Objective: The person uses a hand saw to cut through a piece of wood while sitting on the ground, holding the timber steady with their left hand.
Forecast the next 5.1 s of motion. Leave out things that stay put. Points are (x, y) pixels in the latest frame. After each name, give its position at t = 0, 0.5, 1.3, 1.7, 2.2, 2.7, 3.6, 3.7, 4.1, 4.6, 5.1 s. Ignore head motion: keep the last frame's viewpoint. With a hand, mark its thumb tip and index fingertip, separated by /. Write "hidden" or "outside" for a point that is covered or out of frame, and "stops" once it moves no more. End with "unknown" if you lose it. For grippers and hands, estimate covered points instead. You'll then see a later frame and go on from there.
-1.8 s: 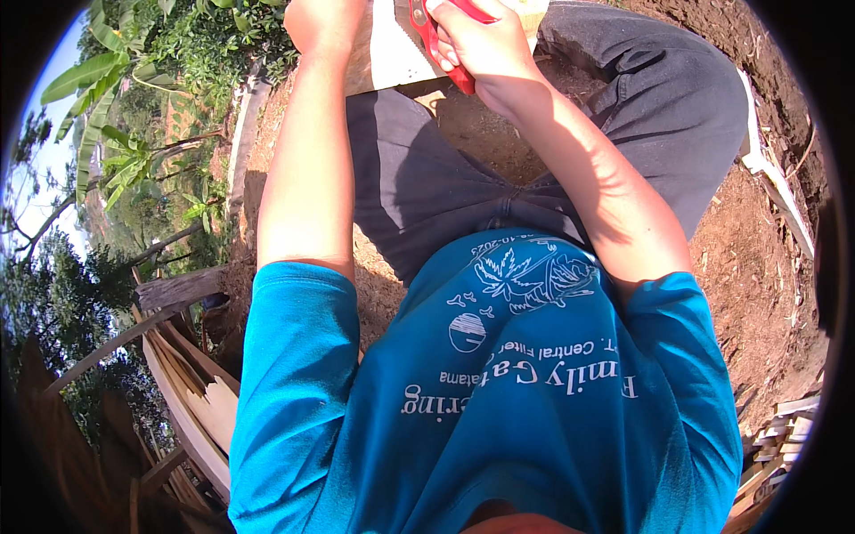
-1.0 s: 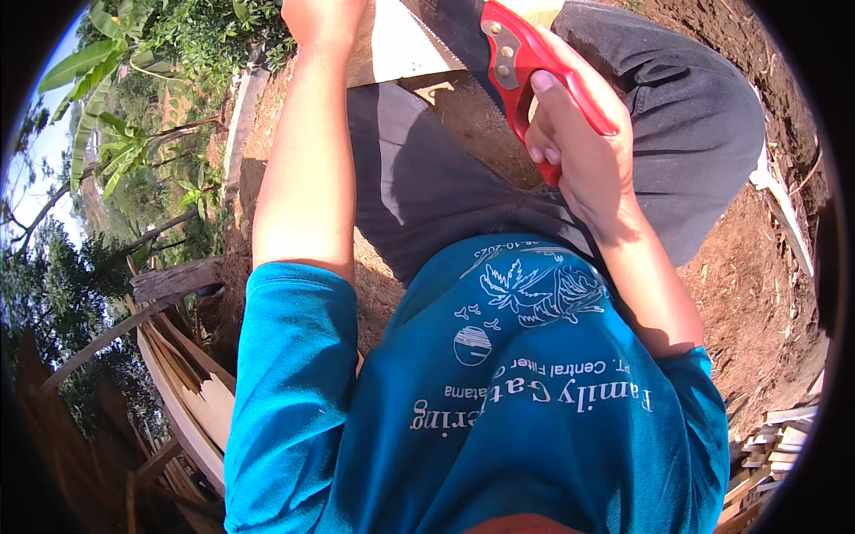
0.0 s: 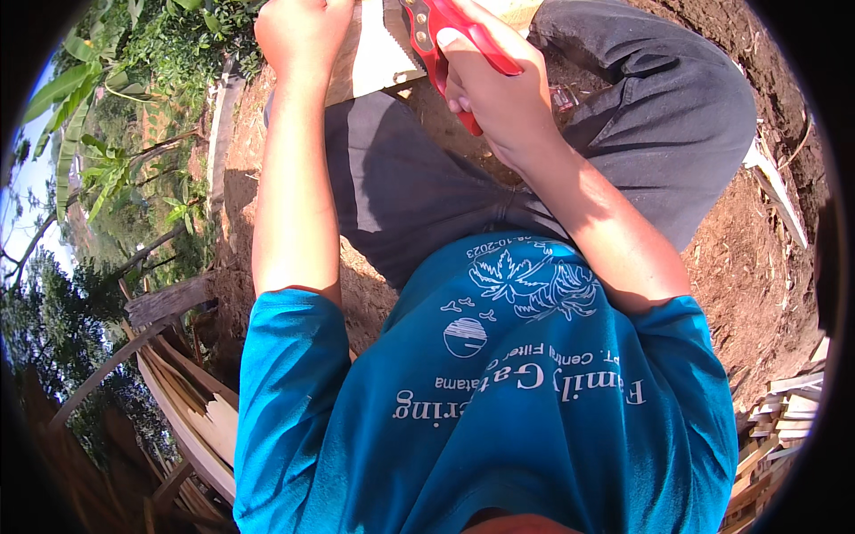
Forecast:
hand saw with red handle: (421, 24) (512, 62) (422, 16) (461, 89) (475, 79) (456, 39) outside outside (462, 67) (432, 33) (427, 57)
pale wooden board: (385, 47) (384, 57) (434, 4) (443, 20) (394, 61) (427, 34) (403, 52) (408, 49) (391, 53) (396, 66) (383, 72)
right hand: (440, 30)/(428, 21) (568, 71)/(549, 40) (459, 51)/(442, 38) (493, 124)/(485, 76) (514, 101)/(491, 68) outside outside outside (496, 84)/(474, 40) outside (454, 22)/(428, 16)

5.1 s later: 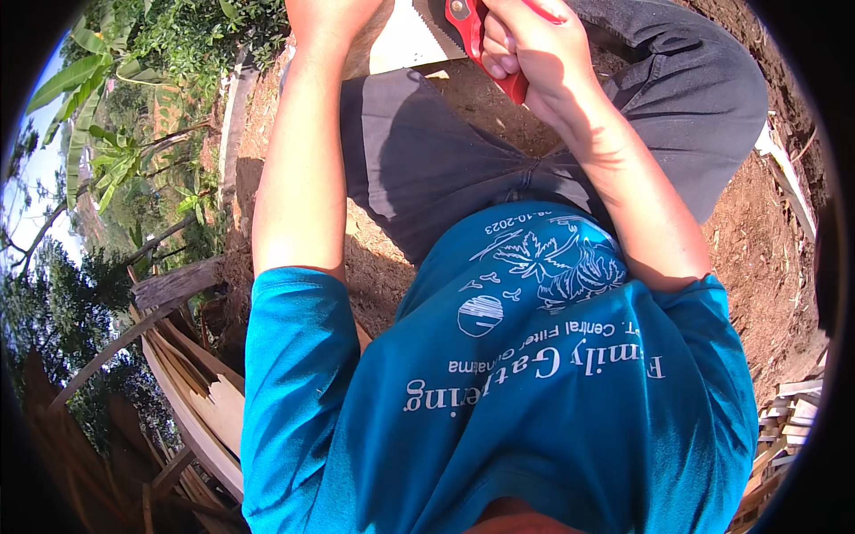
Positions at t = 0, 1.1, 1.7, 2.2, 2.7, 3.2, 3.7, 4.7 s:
hand saw with red handle: (461, 11) outside outside (542, 52) outside (441, 1) (513, 44) (507, 27)
pale wooden board: (412, 35) (409, 25) (418, 27) (407, 33) (417, 23) (408, 29) (404, 30) (424, 20)
right hand: outside outside outside (588, 74)/(562, 43) outside outside (552, 57)/(528, 42) (535, 51)/(518, 39)

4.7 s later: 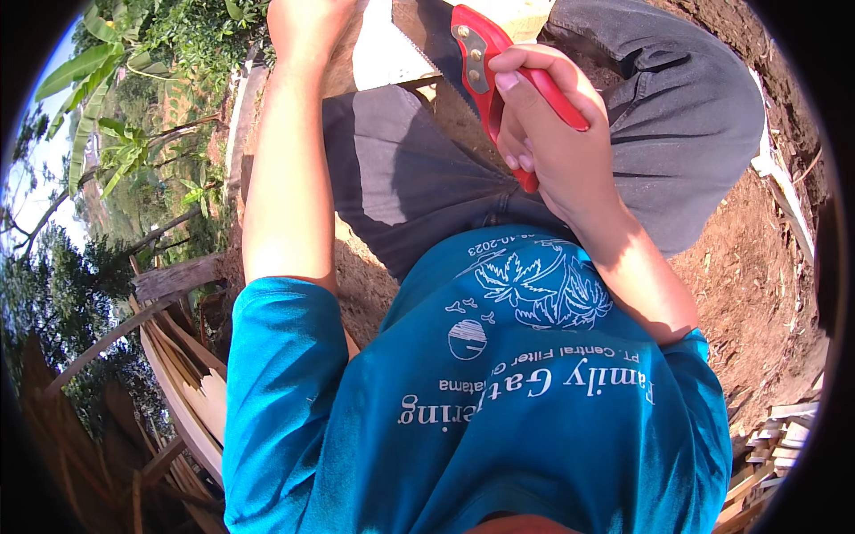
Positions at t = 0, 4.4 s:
hand saw with red handle: (473, 56) outside
pale wooden board: (407, 40) outside

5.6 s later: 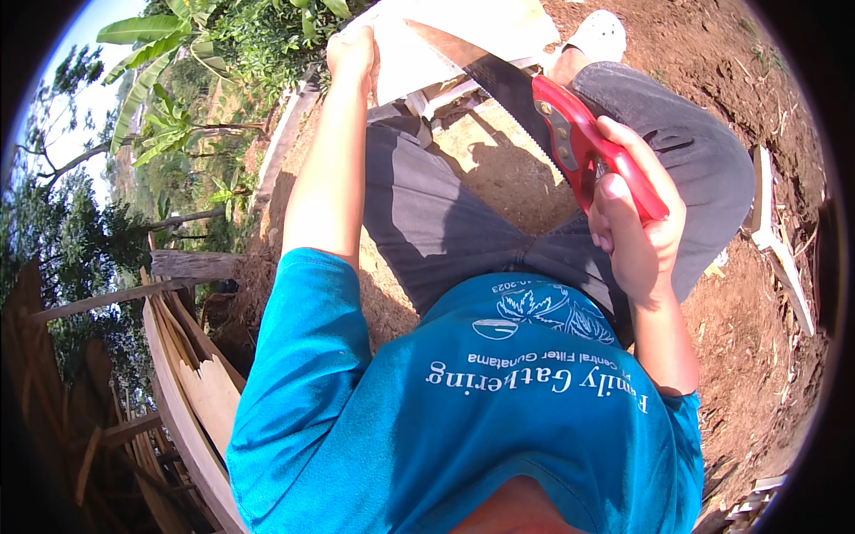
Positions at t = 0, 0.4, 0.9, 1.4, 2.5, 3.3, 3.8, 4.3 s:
hand saw with red handle: (554, 127) (633, 203) (520, 114) (521, 117) (507, 101) (522, 146) (469, 78) (385, 86)
pale wooden board: (454, 37) (428, 35) (430, 50) (435, 44) (412, 57) (396, 54) (406, 62) (392, 68)
left hand: (367, 32)/(359, 37) (343, 31)/(344, 35) (342, 54)/(345, 63) (346, 43)/(350, 52) (324, 72)/(335, 69) (320, 69)/(330, 69) (325, 82)/(340, 75) (327, 96)/(342, 89)
right hand: (603, 183)/(599, 134) (687, 292)/(680, 216) (575, 165)/(565, 107) (567, 177)/(557, 129) (561, 182)/(550, 131) (572, 235)/(564, 190) (519, 169)/(515, 103) (425, 134)/(417, 93)

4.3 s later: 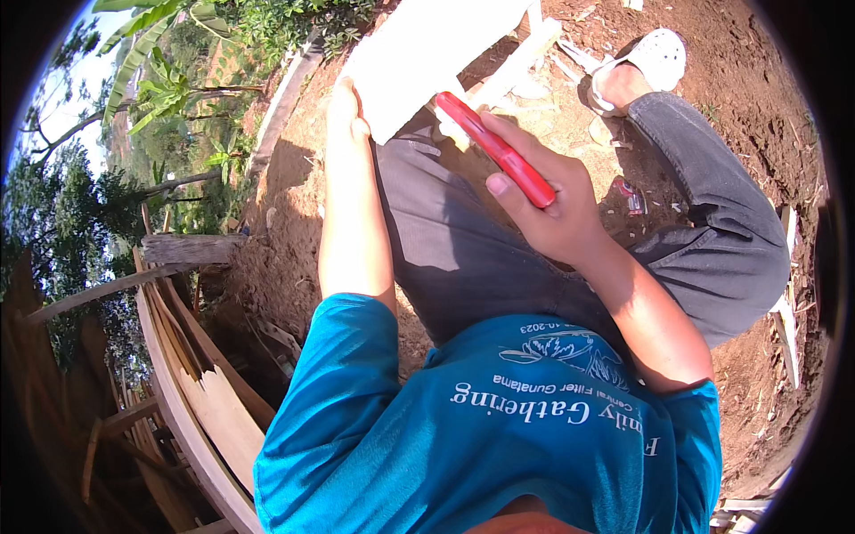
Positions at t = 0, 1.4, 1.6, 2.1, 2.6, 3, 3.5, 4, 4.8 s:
hand saw with red handle: (448, 104) (512, 123) (524, 119) (634, 201) (526, 217) (536, 211) (532, 216) (546, 194) (533, 195)
pale wooden board: (430, 51) (425, 53) (439, 39) (514, 11) (516, 50) (509, 53) (481, 72) (466, 64) (485, 71)
left hand: (350, 76)/(368, 68) (356, 60)/(365, 50) (369, 59)/(376, 42) (403, 27)/(403, 6) (427, 75)/(440, 67) (421, 76)/(442, 68) (409, 86)/(422, 80) (406, 74)/(420, 78) (409, 71)/(416, 87)
right hand: (493, 180)/(490, 123) (542, 173)/(543, 133) (555, 172)/(558, 131) (647, 267)/(663, 212) (531, 296)/(554, 233) (541, 295)/(562, 232) (537, 313)/(560, 221) (560, 290)/(571, 201) (560, 266)/(574, 194)

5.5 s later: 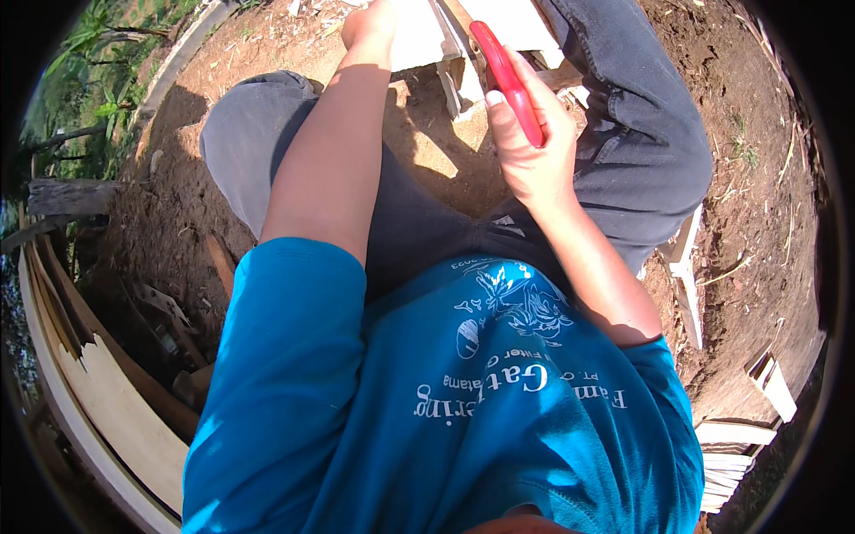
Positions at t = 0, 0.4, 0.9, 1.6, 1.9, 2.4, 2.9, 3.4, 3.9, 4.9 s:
hand saw with red handle: (481, 37) (498, 92) (489, 64) (487, 46) (493, 64) (477, 89) (489, 62) (470, 85) (463, 54) (486, 106)
pale wooden board: (448, 24) (451, 36) (459, 25) (449, 17) (459, 19) (455, 29) (441, 46) (428, 40) (427, 32) (430, 31)
left hand: outside/(371, 17) (381, 0)/(375, 17) outside/(376, 14) (369, 2)/(374, 13) (373, 4)/(379, 21) outside/(379, 24) (390, 1)/(402, 14) (376, 1)/(389, 13) outside/(380, 11) outside/(380, 11)
right hand: (490, 95)/(505, 52) (505, 154)/(524, 104) (499, 127)/(518, 82) (499, 97)/(513, 63) (500, 137)/(516, 85) (486, 153)/(502, 101) (493, 129)/(509, 81) (480, 162)/(501, 108) (472, 126)/(491, 82) (490, 154)/(505, 108)

